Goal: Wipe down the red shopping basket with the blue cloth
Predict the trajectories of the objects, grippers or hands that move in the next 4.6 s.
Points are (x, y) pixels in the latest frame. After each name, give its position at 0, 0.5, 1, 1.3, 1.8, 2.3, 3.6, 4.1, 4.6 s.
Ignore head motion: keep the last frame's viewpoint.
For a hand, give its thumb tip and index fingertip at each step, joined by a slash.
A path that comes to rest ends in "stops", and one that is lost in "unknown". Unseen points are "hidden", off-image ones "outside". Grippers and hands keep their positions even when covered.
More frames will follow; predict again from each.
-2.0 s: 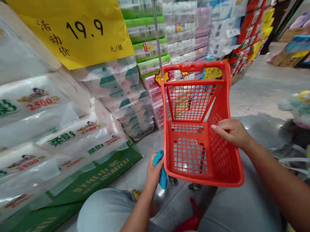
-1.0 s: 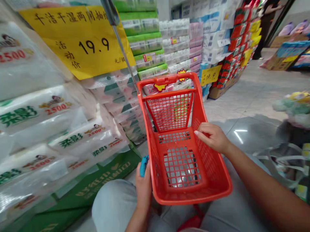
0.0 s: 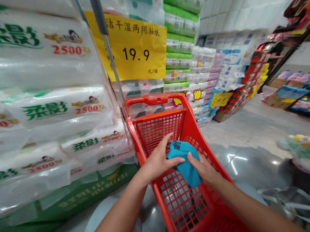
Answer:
red shopping basket: (177, 168) (177, 168) (177, 168) (177, 168) (177, 168) (177, 168) (177, 168) (177, 168) (172, 162)
blue cloth: (185, 161) (189, 163) (191, 169) (210, 190) (194, 172) (182, 172) (180, 155) (181, 150) (155, 119)
left hand: (183, 160)/(173, 134) (170, 158)/(178, 148) (183, 183)/(186, 158) (190, 182)/(186, 178) (172, 150)/(166, 142) (173, 158)/(167, 141) (175, 153)/(171, 156) (182, 175)/(183, 156) (141, 142)/(128, 128)
right hand: (187, 153)/(177, 150) (190, 154)/(182, 152) (200, 167)/(198, 169) (209, 170)/(206, 171) (216, 148)/(205, 145) (207, 181)/(190, 157) (187, 172)/(179, 161) (178, 146)/(176, 139) (161, 126)/(153, 111)

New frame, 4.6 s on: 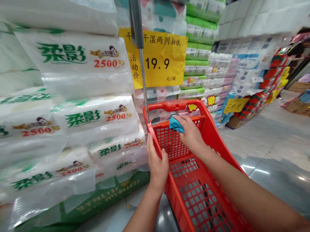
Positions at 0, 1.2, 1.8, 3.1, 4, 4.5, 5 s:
red shopping basket: (191, 171) (190, 163) (184, 160) (188, 158) (195, 161) (196, 168) (201, 171)
blue cloth: (176, 124) (198, 117) (162, 107) (173, 104) (190, 114) (160, 129) (172, 149)
left hand: (162, 148)/(151, 133) (168, 155)/(153, 138) (165, 157)/(150, 141) (164, 156)/(151, 142) (167, 156)/(154, 140) (169, 153)/(153, 138) (163, 138)/(156, 130)
right hand: (182, 132)/(174, 117) (201, 122)/(195, 114) (169, 107)/(162, 102) (181, 105)/(173, 98) (197, 114)/(191, 111) (169, 134)/(157, 121) (178, 159)/(162, 144)

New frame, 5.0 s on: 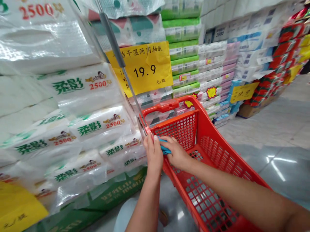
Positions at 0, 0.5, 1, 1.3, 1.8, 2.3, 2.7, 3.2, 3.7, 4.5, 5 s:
red shopping basket: (196, 164) (200, 167) (200, 165) (200, 164) (199, 160) (198, 163) (198, 161) (191, 156) (189, 147) (184, 141) (185, 139)
blue cloth: (164, 147) (184, 190) (211, 125) (204, 116) (198, 108) (231, 155) (196, 121) (190, 126) (165, 134) (162, 131) (173, 129)
left hand: (154, 138)/(150, 132) (158, 141)/(153, 128) (170, 142)/(171, 143) (177, 147)/(174, 148) (178, 148)/(175, 148) (179, 147)/(175, 147) (180, 150)/(175, 149) (180, 150)/(174, 155) (174, 145)/(172, 151) (170, 143)/(168, 149) (169, 142)/(168, 149)
right hand: (170, 155)/(155, 143) (199, 205)/(171, 186) (221, 131)/(207, 123) (210, 120)/(201, 117) (203, 111)/(196, 107) (241, 161)/(222, 151) (198, 126)/(194, 122) (193, 129)/(190, 123) (169, 138)/(162, 130) (163, 135)/(157, 132) (174, 135)/(169, 126)

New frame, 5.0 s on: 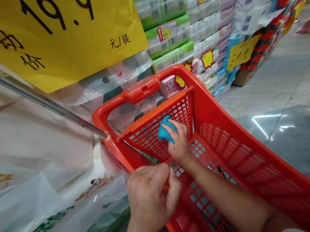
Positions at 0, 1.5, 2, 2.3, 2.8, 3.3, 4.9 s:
blue cloth: (167, 130) (173, 135) (161, 150) (157, 154) (178, 138) (173, 147) (167, 164)
right hand: (171, 138)/(160, 127) (178, 144)/(171, 132) (166, 155)/(154, 151) (164, 156)/(152, 155) (180, 149)/(173, 141) (180, 154)/(172, 146) (174, 163)/(171, 161)

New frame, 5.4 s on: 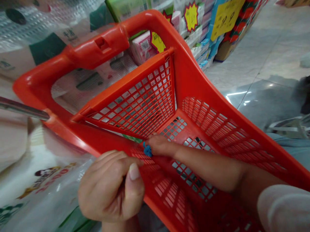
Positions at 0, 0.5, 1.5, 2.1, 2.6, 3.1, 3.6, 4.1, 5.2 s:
red shopping basket: hidden (168, 136) (170, 150) (182, 159) (185, 162) (179, 159) (177, 164) (180, 159) (188, 155)
blue cloth: (147, 150) (158, 138) (172, 118) (181, 131) (186, 134) (162, 157) (185, 179) (200, 175) (206, 176)
right hand: (147, 149)/(146, 149) (160, 137)/(158, 137) (178, 116)/(175, 115) (186, 138)/(181, 135) (191, 142)/(186, 138) (170, 164)/(164, 161) (190, 175)/(183, 172) (209, 170)/(198, 164) (210, 177)/(208, 169)

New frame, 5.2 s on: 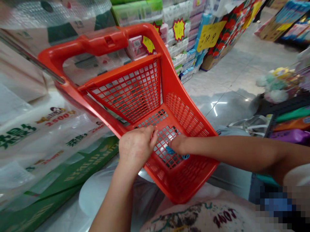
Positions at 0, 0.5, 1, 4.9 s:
blue cloth: (170, 150) (185, 158) (176, 176) (200, 138)
left hand: (156, 131)/(152, 135) (158, 132)/(152, 136) (159, 132)/(153, 135) (164, 131)/(161, 132)
right hand: (173, 150)/(173, 146) (172, 158)/(172, 153) (188, 173)/(184, 174) (198, 132)/(199, 134)

